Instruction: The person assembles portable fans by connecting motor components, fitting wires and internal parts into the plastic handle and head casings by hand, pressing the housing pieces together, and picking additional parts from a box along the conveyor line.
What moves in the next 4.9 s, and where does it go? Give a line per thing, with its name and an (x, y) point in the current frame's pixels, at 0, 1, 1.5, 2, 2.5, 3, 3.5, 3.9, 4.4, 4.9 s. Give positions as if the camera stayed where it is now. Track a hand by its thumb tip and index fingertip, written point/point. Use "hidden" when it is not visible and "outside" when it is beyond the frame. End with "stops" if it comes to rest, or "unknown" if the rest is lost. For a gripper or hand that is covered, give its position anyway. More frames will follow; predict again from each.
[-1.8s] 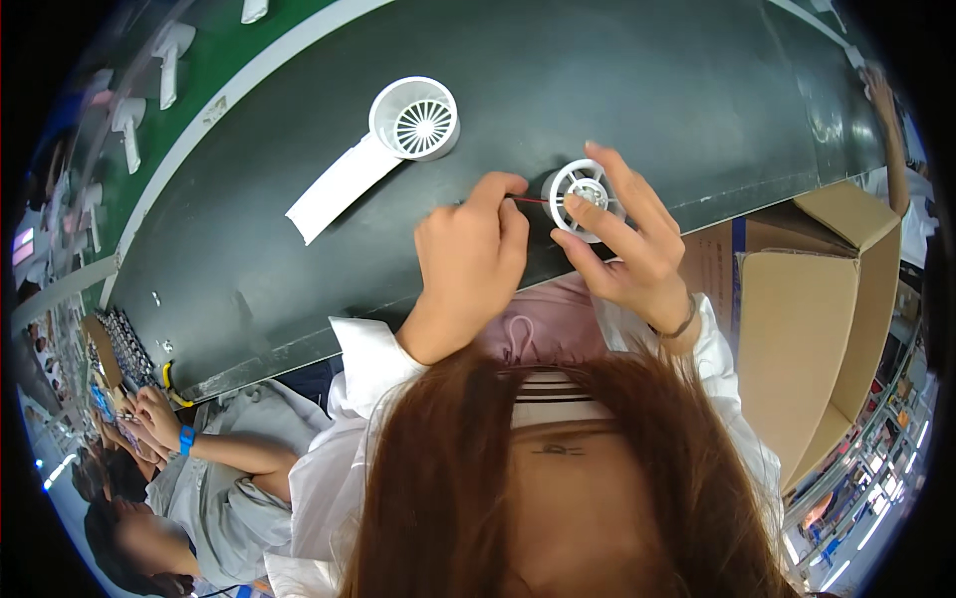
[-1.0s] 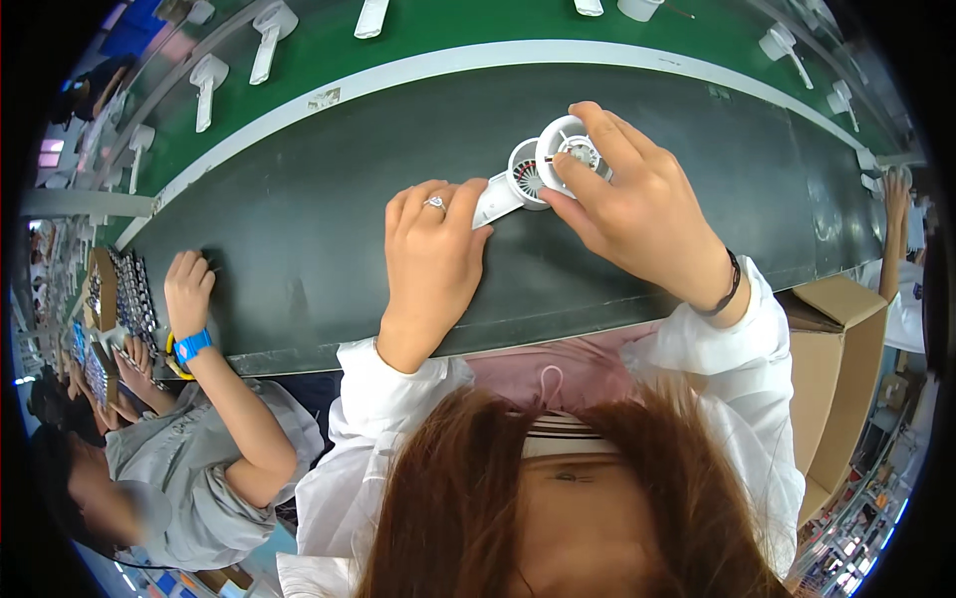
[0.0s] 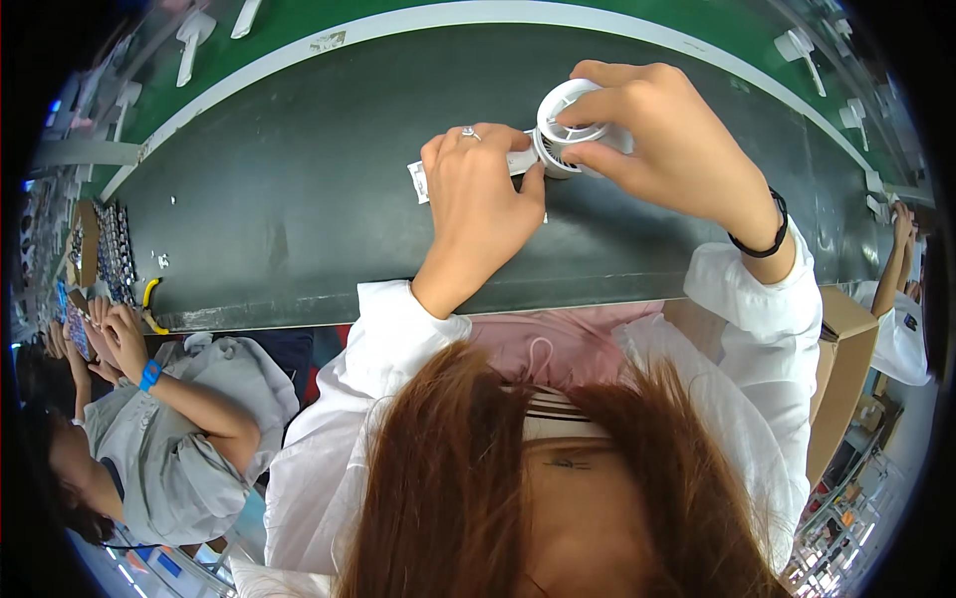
white fan casing with handle: (515, 158) (520, 170) (514, 178) (522, 176) (517, 178) (518, 190) (517, 230) (518, 232) (511, 218) (517, 210)
round white fan motor unit with wire: (577, 117) (568, 126) (589, 156) (589, 162) (582, 168) (583, 191) (581, 247) (578, 249) (567, 208) (569, 202)
left hand: (532, 170)/(527, 156) (523, 172)/(523, 167) (523, 175)/(525, 175) (514, 170)/(514, 167) (513, 172)/(509, 171) (506, 193)/(500, 191) (496, 248)/(499, 245) (498, 251)/(500, 245) (499, 234)/(499, 227) (490, 224)/(505, 193)
right hand: (584, 153)/(568, 121) (562, 167)/(591, 144) (579, 192)/(607, 177) (584, 199)/(606, 189) (601, 200)/(606, 191) (575, 234)/(605, 220) (555, 276)/(600, 188) (559, 282)/(589, 196) (552, 247)/(572, 157) (552, 237)/(574, 153)

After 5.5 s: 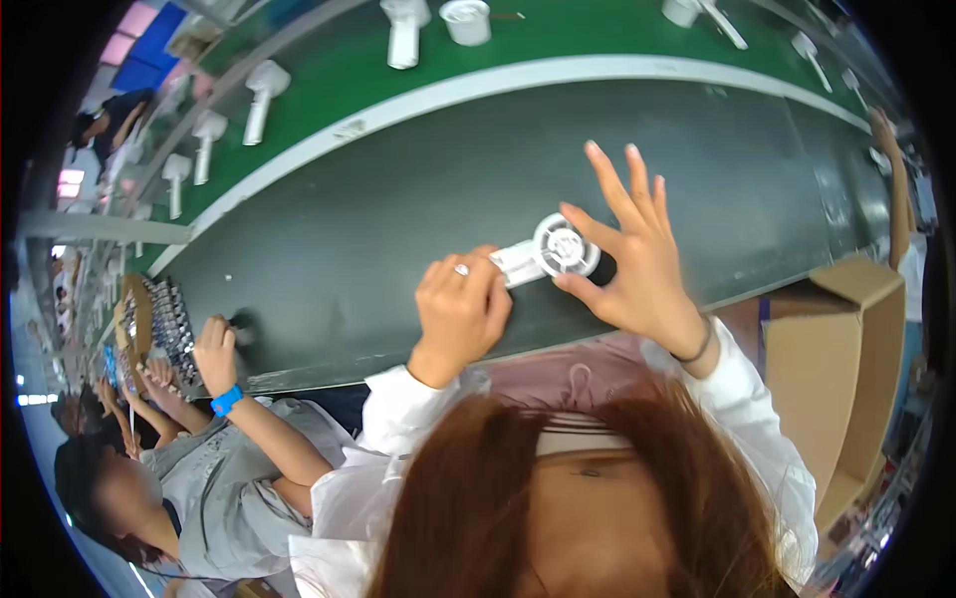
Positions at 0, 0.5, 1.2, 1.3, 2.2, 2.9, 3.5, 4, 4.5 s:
white fan casing with handle: (520, 263) (421, 203) (328, 49) (293, 61) stops
round white fan motor unit with wire: (566, 247) (443, 178) (349, 32) hidden hidden hidden hidden hidden hidden
large open cardboard box: (832, 381) (832, 381) (832, 381) (836, 401) (844, 374) (864, 366) (882, 347) (888, 325) (875, 313)
left hand: (495, 278)/(495, 274) (391, 227)/(388, 229) (316, 44)/(287, 51) outside (841, 337)/(846, 340) (838, 340)/(845, 343) (848, 332)/(854, 334) (849, 324)/(856, 324) (834, 317)/(837, 314)
right hand: (572, 278)/(572, 219) (640, 351)/(622, 288) (846, 526)/(849, 512) (852, 464)/(858, 458) (768, 376)/(791, 370) (769, 371)/(777, 363) (800, 336)/(794, 339) (769, 293)/(767, 299) (764, 306)/(767, 307)

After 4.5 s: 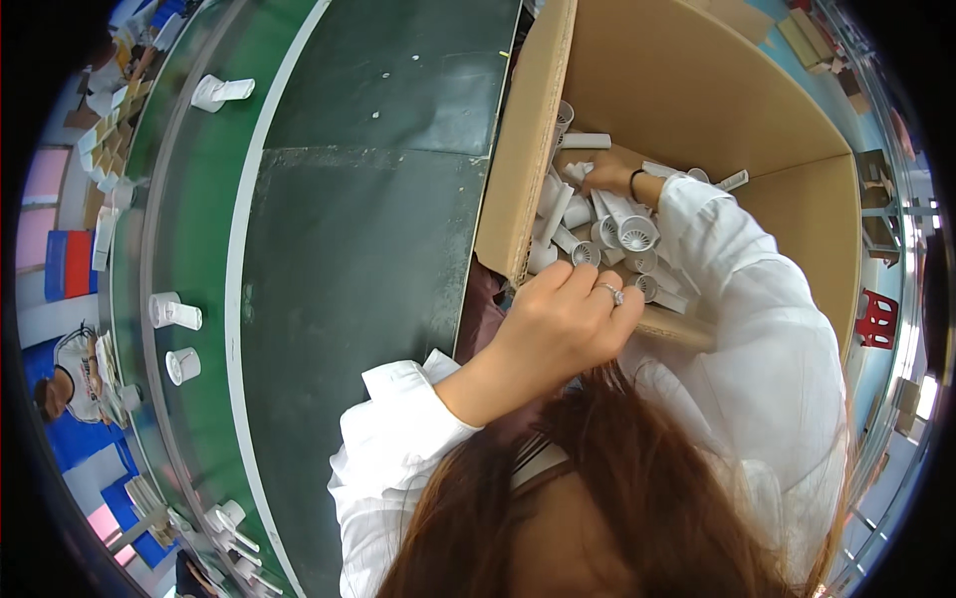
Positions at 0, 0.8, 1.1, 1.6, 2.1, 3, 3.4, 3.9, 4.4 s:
round white fan motor unit with wire: (241, 541) (241, 541) (241, 541) (241, 541) (241, 541) outside (368, 573) (345, 576) outside
bunch of white fan casings: (620, 221) (463, 458) (314, 524) (324, 537) (324, 523) (326, 544) stops
white fan casing with handle: hidden hidden hidden hidden hidden (266, 499) (349, 412) (354, 401) (362, 450)
large open cardboard box: (672, 187) (737, 158) stops
left hand: (604, 303)/(600, 307) (373, 566)/(373, 580) outside (251, 532)/(226, 520) (246, 496)/(224, 486) outside/(278, 566) (356, 559)/(335, 517) (336, 551)/(320, 513) (334, 562)/(306, 530)
right hand: (585, 193)/(592, 176) (335, 594)/(234, 473) (331, 570)/(303, 562) (343, 577)/(329, 576) (327, 556)/(308, 554) (237, 544)/(240, 527) (324, 428)/(306, 421) (315, 435)/(261, 389) (329, 475)/(294, 484)

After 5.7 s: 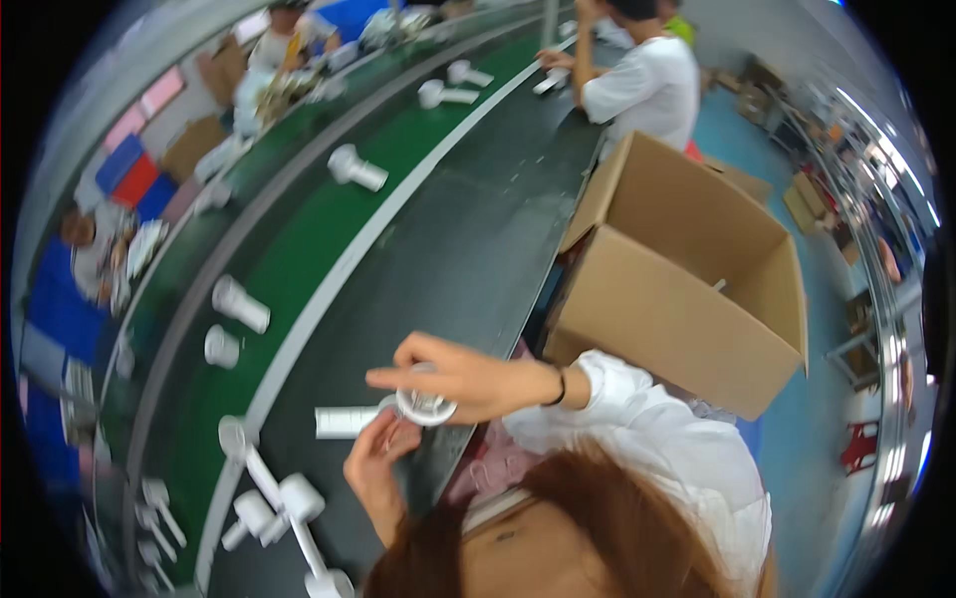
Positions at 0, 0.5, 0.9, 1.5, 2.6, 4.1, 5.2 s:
round white fan motor unit with wire: (426, 393) (440, 403) (450, 383) (440, 389) (449, 391) (417, 403) (404, 385)
white fan casing with handle: (366, 422) (366, 422) (366, 422) (366, 422) (366, 422) (366, 422) (438, 414)
left hand: (380, 450)/(388, 415) (396, 439)/(420, 446) (409, 425)/(428, 437) (401, 429)/(422, 438) (418, 429)/(409, 434) (213, 429)/(197, 418) (393, 289)/(429, 245)
right hand: (421, 414)/(374, 378) (434, 442)/(405, 380) (437, 425)/(428, 396) (437, 424)/(432, 403) (446, 424)/(434, 404) (433, 426)/(413, 411) (425, 408)/(405, 396)

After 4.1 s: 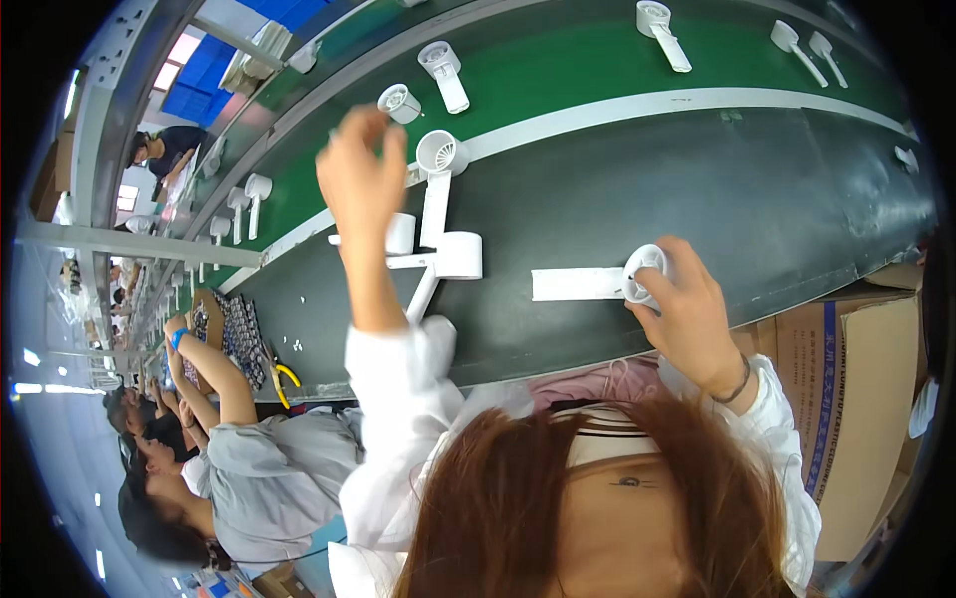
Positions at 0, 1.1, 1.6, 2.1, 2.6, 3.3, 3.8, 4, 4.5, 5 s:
round white fan motor unit with wire: (647, 275) (654, 249) (650, 240) (646, 235) (663, 237) (697, 256) (693, 275) (706, 261) (714, 260) (714, 241)
white fan casing with handle: (600, 283) (669, 309) (636, 301) (643, 306) (661, 308) (688, 331) (674, 324) (656, 290) (668, 279) (651, 274)
left hand: (401, 134)/(388, 114) (726, 161)/(786, 164) (854, 218)/(858, 241) (816, 183)/(823, 215) (799, 149)/(804, 176) (706, 275)/(739, 219) (630, 341)/(635, 269) (609, 315)/(641, 256) (650, 301)/(662, 262) (662, 294)/(666, 267)
right hand: (636, 307)/(640, 279) (652, 288)/(645, 259) (641, 261)/(618, 213) (646, 265)/(630, 225) (659, 270)/(647, 234) (675, 290)/(688, 265) (674, 305)/(691, 285) (689, 293)/(705, 268) (702, 294)/(711, 267) (700, 277)/(707, 249)

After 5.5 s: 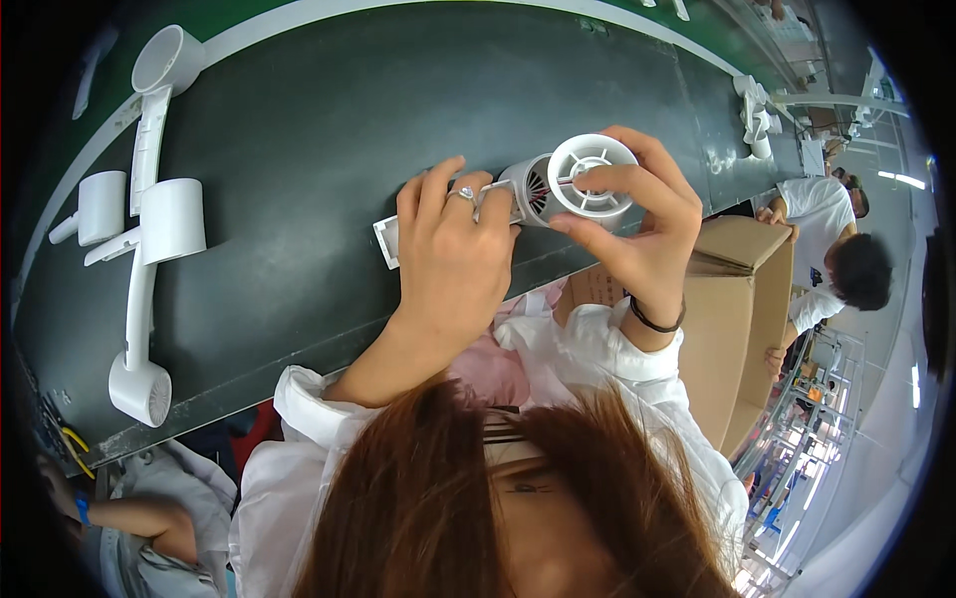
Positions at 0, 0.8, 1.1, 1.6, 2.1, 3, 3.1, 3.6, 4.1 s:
round white fan motor unit with wire: (592, 178) (562, 188) (551, 184) (553, 192) (519, 179) (547, 184) (545, 188) (554, 198) (513, 199)
white fan casing with handle: (490, 203) (490, 211) (480, 209) (476, 216) (432, 211) (466, 207) (467, 208) (482, 212) (450, 221)
left hand: (503, 225)/(500, 200) (499, 223)/(497, 211) (489, 216)/(488, 209) (485, 219)/(487, 200) (461, 206)/(456, 186) (483, 198)/(466, 197) (481, 201)/(462, 199) (468, 211)/(455, 210) (438, 234)/(423, 233)
right hand: (560, 222)/(585, 179) (568, 246)/(574, 202) (536, 250)/(562, 202) (543, 255)/(569, 220) (506, 230)/(539, 213) (555, 224)/(562, 207) (554, 229)/(561, 210) (555, 273)/(573, 231) (492, 229)/(500, 168)

